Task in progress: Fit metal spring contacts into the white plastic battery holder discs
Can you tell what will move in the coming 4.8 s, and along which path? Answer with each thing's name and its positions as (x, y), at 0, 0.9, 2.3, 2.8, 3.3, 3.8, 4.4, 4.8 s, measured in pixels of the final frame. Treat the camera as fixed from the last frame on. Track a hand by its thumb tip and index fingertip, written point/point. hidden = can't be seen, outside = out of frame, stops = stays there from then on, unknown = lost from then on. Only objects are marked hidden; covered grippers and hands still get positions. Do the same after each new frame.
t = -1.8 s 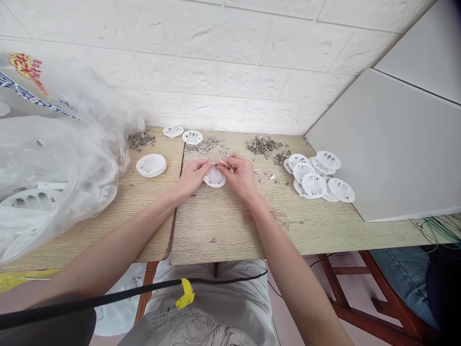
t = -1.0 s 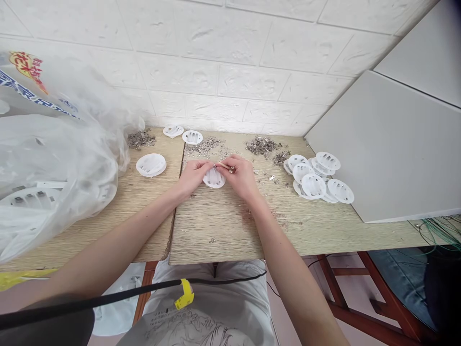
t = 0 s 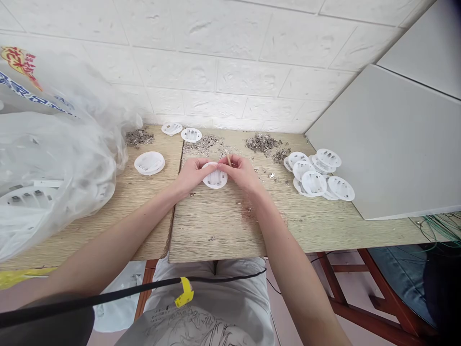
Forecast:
left hand: (221, 166)/(220, 171) (224, 165)/(223, 169) (213, 167)/(220, 164) (215, 166)/(219, 161) (215, 167)/(218, 163) (212, 166)/(218, 163) (218, 163)/(216, 161) (216, 164)/(215, 162)

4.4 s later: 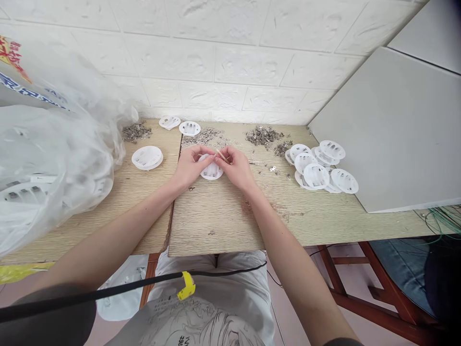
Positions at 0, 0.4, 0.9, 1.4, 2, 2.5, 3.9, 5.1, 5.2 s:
white plastic battery holder disc: (211, 167) (211, 168) (211, 170) (211, 170) (211, 171) (211, 172) (210, 170) (216, 152) (216, 153)
thin stick tool: (222, 156) (222, 157) (222, 156) (223, 155) (222, 154) (222, 157) (223, 156) (238, 146) (237, 146)
left hand: (217, 157)/(215, 155) (215, 157)/(214, 156) (218, 158)/(214, 157) (215, 160)/(212, 156) (218, 160)/(214, 157) (221, 161)/(216, 159) (215, 162)/(212, 161) (217, 143)/(221, 149) (216, 143)/(220, 149)
right hand: (213, 158)/(218, 160) (213, 158)/(218, 161) (213, 158)/(215, 161) (213, 159)/(221, 164) (213, 159)/(217, 163) (213, 160)/(218, 165) (214, 159)/(216, 162) (229, 146)/(230, 151) (229, 144)/(230, 153)

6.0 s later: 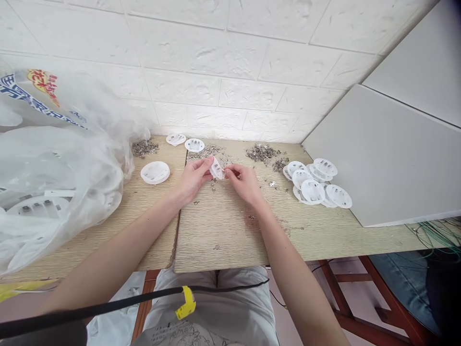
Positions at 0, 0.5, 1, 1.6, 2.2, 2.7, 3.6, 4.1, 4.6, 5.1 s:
white plastic battery holder disc: (216, 168) (217, 171) (218, 173) (218, 175) (218, 177) (217, 176) (219, 173) (220, 168) (219, 170) (220, 191)
thin stick tool: (226, 170) (226, 172) (227, 174) (227, 175) (227, 175) (227, 174) (227, 170) (233, 169) (229, 175) (234, 176)
left hand: (216, 155)/(218, 165) (217, 158)/(219, 167) (219, 159)/(221, 167) (226, 166)/(222, 168) (229, 169)/(224, 171) (222, 164)/(221, 173) (223, 162)/(224, 167) (224, 170)/(224, 164) (220, 171)/(217, 172) (220, 182)/(219, 183)
right hand: (227, 170)/(223, 176) (225, 174)/(221, 174) (226, 174)/(223, 175) (227, 177)/(224, 180) (226, 176)/(223, 182) (228, 177)/(225, 180) (225, 171)/(223, 171) (225, 168)/(229, 171) (226, 170)/(222, 172) (223, 184)/(223, 183)

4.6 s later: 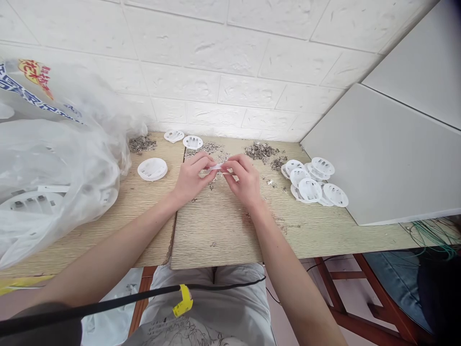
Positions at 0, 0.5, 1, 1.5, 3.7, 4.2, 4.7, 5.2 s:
white plastic battery holder disc: (218, 167) (218, 188) stops
thin stick tool: (227, 173) (232, 173) (232, 177) (230, 177) (247, 170) stops
left hand: (218, 168)/(215, 170) (218, 179)/(217, 181) (219, 186)/(216, 189) (218, 187)/(213, 189) (218, 185)/(218, 186) (218, 185)/(218, 187) (220, 182)/(220, 184) (216, 176)/(217, 182)
right hand: (224, 168)/(220, 170) (221, 182)/(221, 181) (223, 188)/(223, 190) (223, 189)/(223, 188) unknown

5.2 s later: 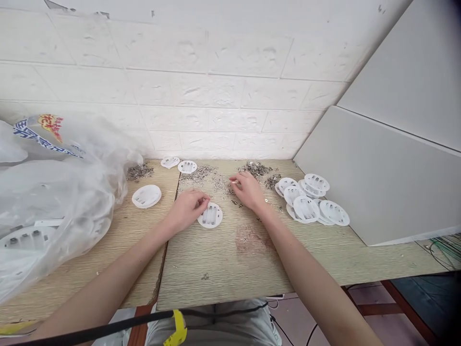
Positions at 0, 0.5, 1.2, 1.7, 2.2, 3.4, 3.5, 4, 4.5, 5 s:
white plastic battery holder disc: (210, 215) (210, 215) (211, 213) (207, 202) (210, 197) (203, 195) (202, 196) (200, 197) (201, 197) (207, 201)
small metal spring contact: hidden hidden hidden (228, 180) (225, 180) (221, 185) (224, 182) (230, 180) (228, 179) (214, 190)
left hand: (208, 200)/(210, 205) (209, 201)/(211, 207) (209, 200)/(213, 202) (208, 190)/(208, 188) (210, 193)/(209, 186) (205, 189)/(203, 183) (205, 189)/(203, 182) (204, 188)/(203, 182) (206, 189)/(204, 183) (212, 193)/(211, 191)
right hand: (234, 181)/(230, 181) (243, 178)/(240, 175) (230, 185)/(229, 189) (231, 179)/(230, 183) (231, 180)/(222, 181) (223, 185)/(221, 187) (227, 182)/(224, 184) (233, 180)/(229, 181) (231, 180)/(228, 182) (216, 189)/(215, 190)

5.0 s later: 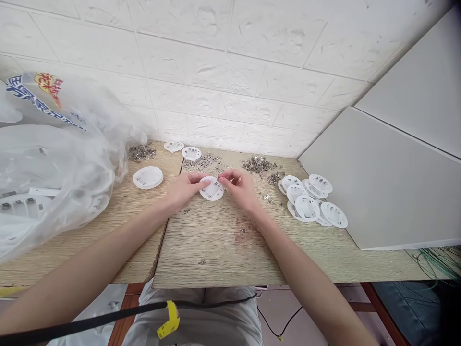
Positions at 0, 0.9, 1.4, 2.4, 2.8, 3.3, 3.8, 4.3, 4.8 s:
thin stick tool: (236, 185) (236, 185) (236, 185) (236, 185) (236, 182) (236, 182) (230, 182) (224, 187) (224, 186)
left hand: (217, 181)/(215, 180) (221, 182)/(222, 177) (223, 185)/(222, 178) (216, 172)/(216, 180) (210, 167)/(208, 181) stops
right hand: (220, 178)/(219, 179) (220, 178)/(222, 181) (220, 179)/(222, 182) (226, 180)/(220, 178) (233, 182)/(232, 185) (237, 181)/(233, 184) (222, 180)/(223, 187) (220, 187)/(215, 188) (219, 187)/(217, 190)

